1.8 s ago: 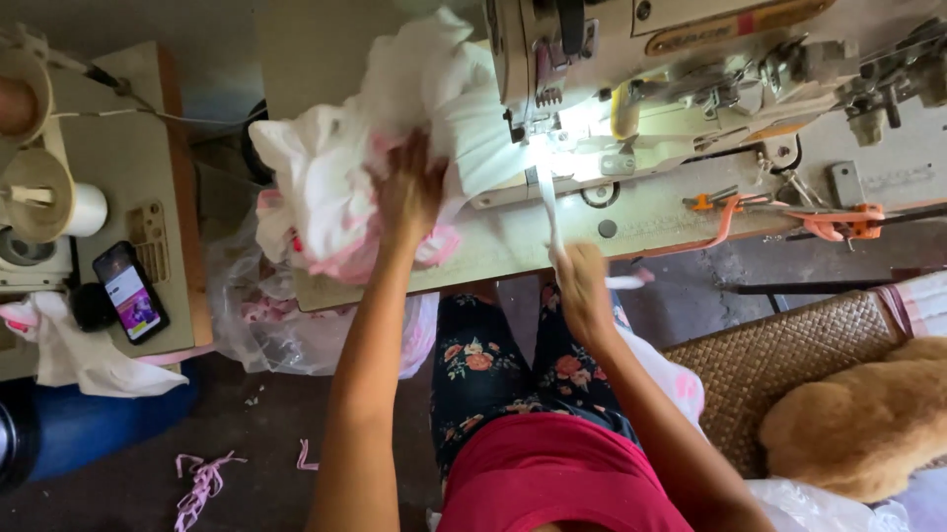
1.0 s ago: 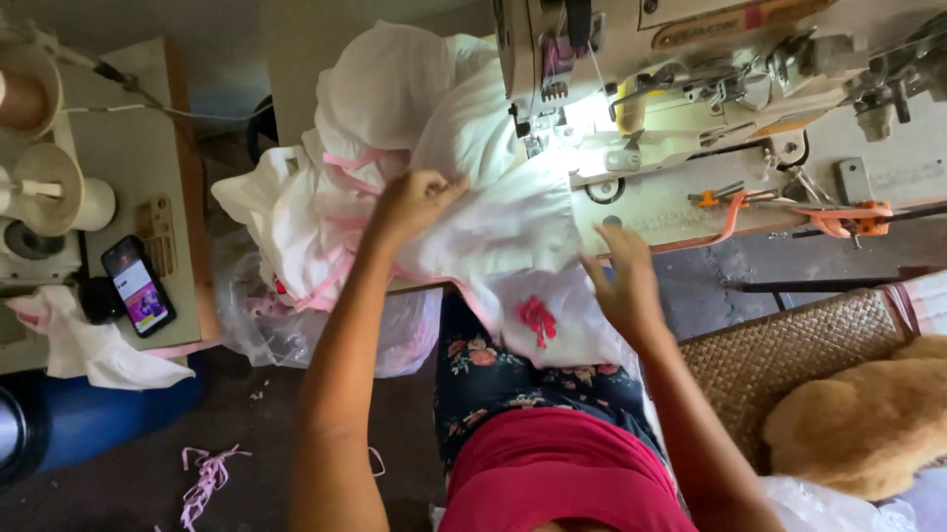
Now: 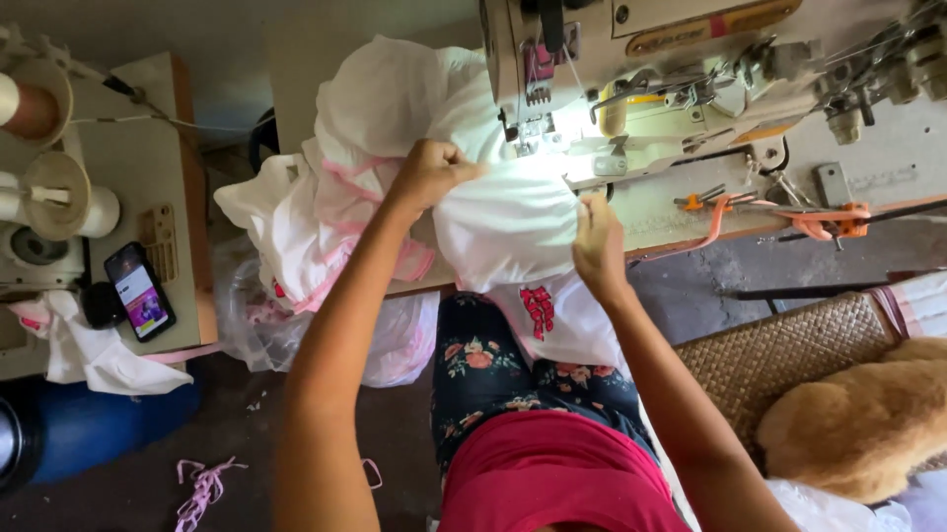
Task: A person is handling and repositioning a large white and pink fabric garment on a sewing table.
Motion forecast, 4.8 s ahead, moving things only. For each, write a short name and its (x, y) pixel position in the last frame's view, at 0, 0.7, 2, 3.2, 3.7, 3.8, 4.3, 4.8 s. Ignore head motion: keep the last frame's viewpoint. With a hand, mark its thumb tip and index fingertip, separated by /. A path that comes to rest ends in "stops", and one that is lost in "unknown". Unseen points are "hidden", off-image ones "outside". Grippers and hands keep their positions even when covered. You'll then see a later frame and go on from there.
white garment with pink trim: (518, 251) (514, 252) (479, 211) (462, 180) (460, 163) (458, 153) (443, 121) (415, 119)
white garment with pink trim: hidden hidden hidden hidden (641, 375) (640, 371) (638, 351) (578, 361)
left hand: (484, 172)/(470, 179) (486, 167)/(464, 169) (422, 264)/(415, 269) (447, 268)/(426, 251) (418, 197)/(407, 210) (413, 184)/(403, 195) (442, 138)/(434, 163) (555, 251)/(563, 231)
right hand: (580, 206)/(573, 213) (567, 277)/(557, 295) (554, 215)/(540, 230) (549, 208)/(535, 217) (568, 302)/(558, 340) (566, 289)/(554, 328) (568, 243)/(548, 254) (649, 444)/(649, 453)

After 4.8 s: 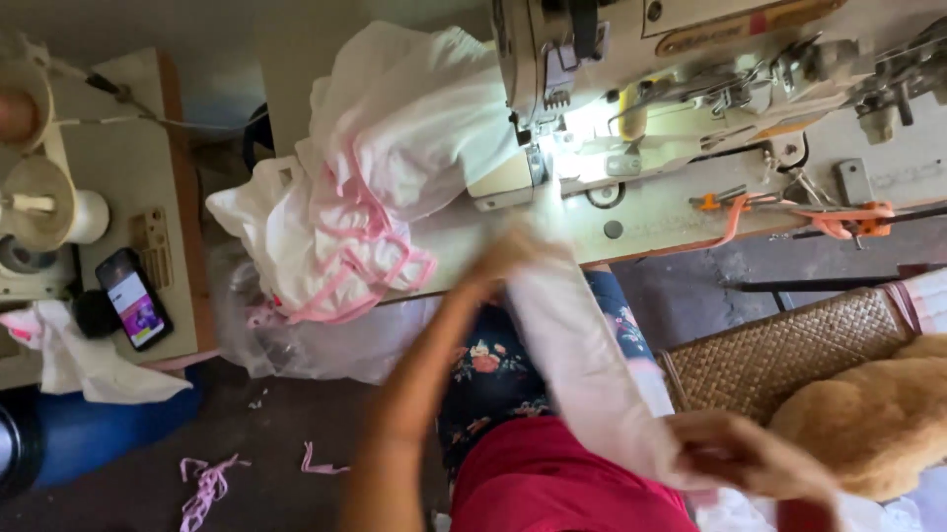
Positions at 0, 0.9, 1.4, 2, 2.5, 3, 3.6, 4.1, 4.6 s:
white garment with pink trim: (592, 369) (533, 279) (525, 274) (504, 234) (499, 202) (496, 210) (482, 174) (484, 194) (459, 144)
white garment with pink trim: hidden hidden hidden hidden hidden hidden hidden (682, 418) (654, 368)
left hand: (568, 254)/(574, 232) (471, 167)/(464, 200) (490, 168)/(470, 184) (479, 65)/(441, 95) (485, 260)/(455, 241) (425, 178)/(417, 187) (484, 223)/(398, 205) (422, 229)/(413, 237) (404, 136)/(386, 152)
right hand: (669, 458)/(667, 466) (591, 284)/(594, 287) (575, 280)/(564, 294) (563, 252)/(560, 280) (563, 204)/(549, 220) (572, 269)/(559, 295) (560, 203)/(547, 224) (584, 317)/(572, 351) (567, 266)/(561, 306)

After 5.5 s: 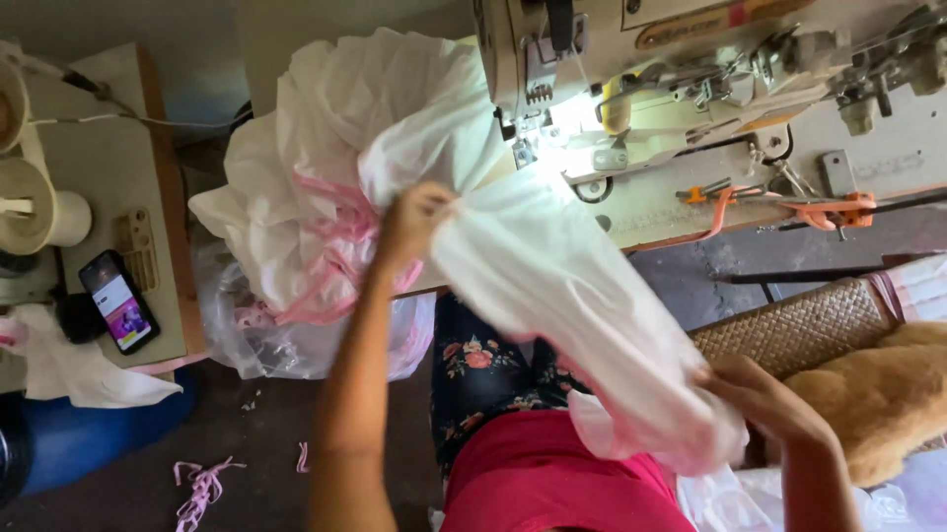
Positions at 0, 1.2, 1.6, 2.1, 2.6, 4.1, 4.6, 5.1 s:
white garment with pink trim: (577, 303) (511, 293) (501, 263) (473, 234) (468, 198) (443, 194) (445, 169) (420, 141)
white garment with pink trim: hidden hidden hidden hidden hidden hidden (663, 413) (608, 368)
left hand: (471, 208)/(471, 198) (446, 184)/(432, 196) (440, 171)/(417, 184) (424, 99)/(396, 116) (462, 258)/(436, 249) (419, 266)/(412, 261) (380, 185)/(378, 196) (379, 102)/(353, 103)
right hand: (690, 369)/(695, 389) (587, 313)/(578, 324) (572, 288)/(559, 300) (544, 244)/(546, 269) (541, 191)/(535, 206) (546, 201)/(535, 217) (562, 310)/(557, 347) (550, 238)/(546, 273)

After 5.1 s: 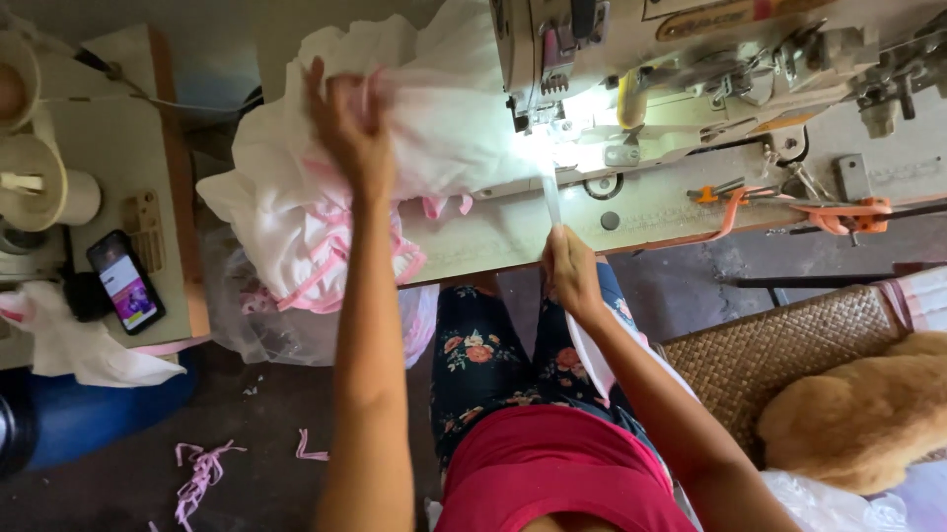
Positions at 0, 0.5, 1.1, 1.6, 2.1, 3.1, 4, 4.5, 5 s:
white garment with pink trim: (436, 118) (398, 98) (398, 98) (398, 98) (398, 98) hidden hidden hidden hidden
white garment with pink trim: (614, 362) (618, 326) (517, 244) (516, 256) (512, 240) (502, 224) (536, 241) (538, 244) (535, 252)
left hand: (393, 86)/(366, 86) (525, 202)/(465, 158) (451, 169)/(435, 182) (449, 168)/(443, 170) (456, 138)/(440, 140) (455, 118)/(438, 121) (499, 92)/(496, 76) (490, 102)/(496, 71) (488, 100)/(488, 49)
right hand: (559, 230)/(554, 265) (603, 338)/(616, 322) (567, 217)/(570, 210) (574, 274)/(560, 293) (566, 242)/(557, 265) (552, 226)/(554, 252) (943, 140)/outside unknown

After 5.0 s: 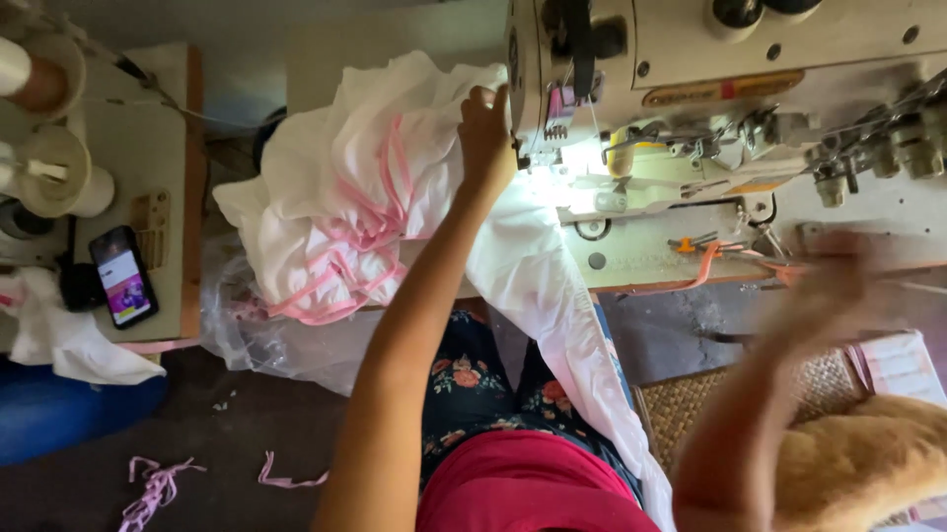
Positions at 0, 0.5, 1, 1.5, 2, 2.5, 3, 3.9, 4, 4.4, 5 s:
white garment with pink trim: (533, 273) (512, 268) (516, 259) (512, 245) (512, 242) (516, 246) (517, 243) (514, 243) (514, 244) (514, 240) (510, 234)
left hand: (503, 132)/(507, 88) (506, 138)/(515, 101) (519, 134)/(518, 91) (518, 132)/(519, 91) (525, 128)/(519, 94) (528, 114)/(519, 84) (528, 98)/(517, 65) (531, 94)/(530, 72) (523, 95)/(526, 71) (511, 75)/(522, 74) (526, 67)/(524, 69)

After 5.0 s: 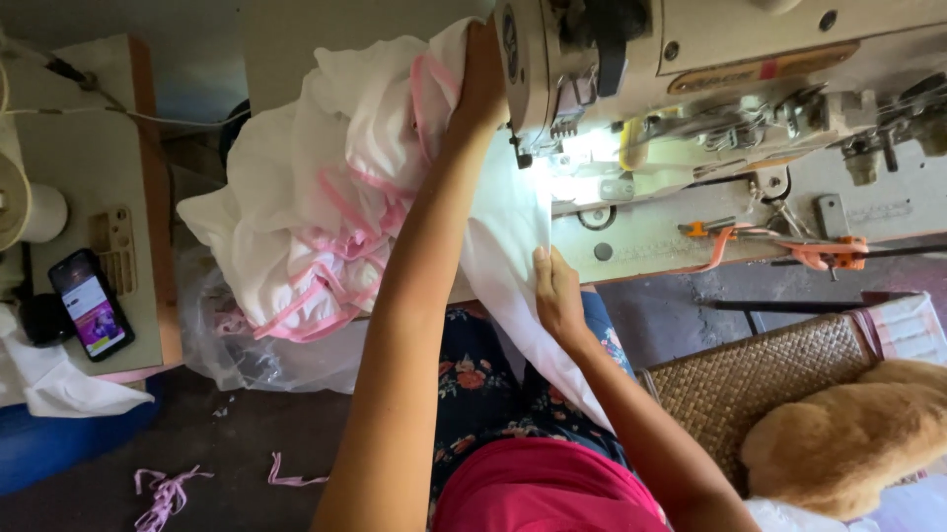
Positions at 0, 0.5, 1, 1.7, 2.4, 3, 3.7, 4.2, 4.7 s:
white garment with pink trim: (503, 229) (501, 211) (500, 215) (494, 184) (482, 187) (479, 165) (451, 115) (426, 142) (439, 153)
white garment with pink trim: hidden hidden hidden hidden hidden (661, 444) (653, 359) (666, 329) (533, 294)
left hand: (508, 39)/(506, 41) (500, 258)/(448, 233) (471, 205)/(448, 210) (454, 63)/(428, 84) (466, 269)/(441, 255) (439, 168)/(424, 180) (429, 74)/(386, 68) (405, 141)/(333, 116) (477, 265)/(478, 255)
right hand: (543, 247)/(534, 269) (545, 215)/(532, 211) (558, 248)/(542, 271) (558, 269)/(547, 296) (551, 220)/(537, 233) (568, 334)/(560, 364) (583, 249)/(567, 256) (678, 333)/(681, 309) (557, 289)/(582, 257)

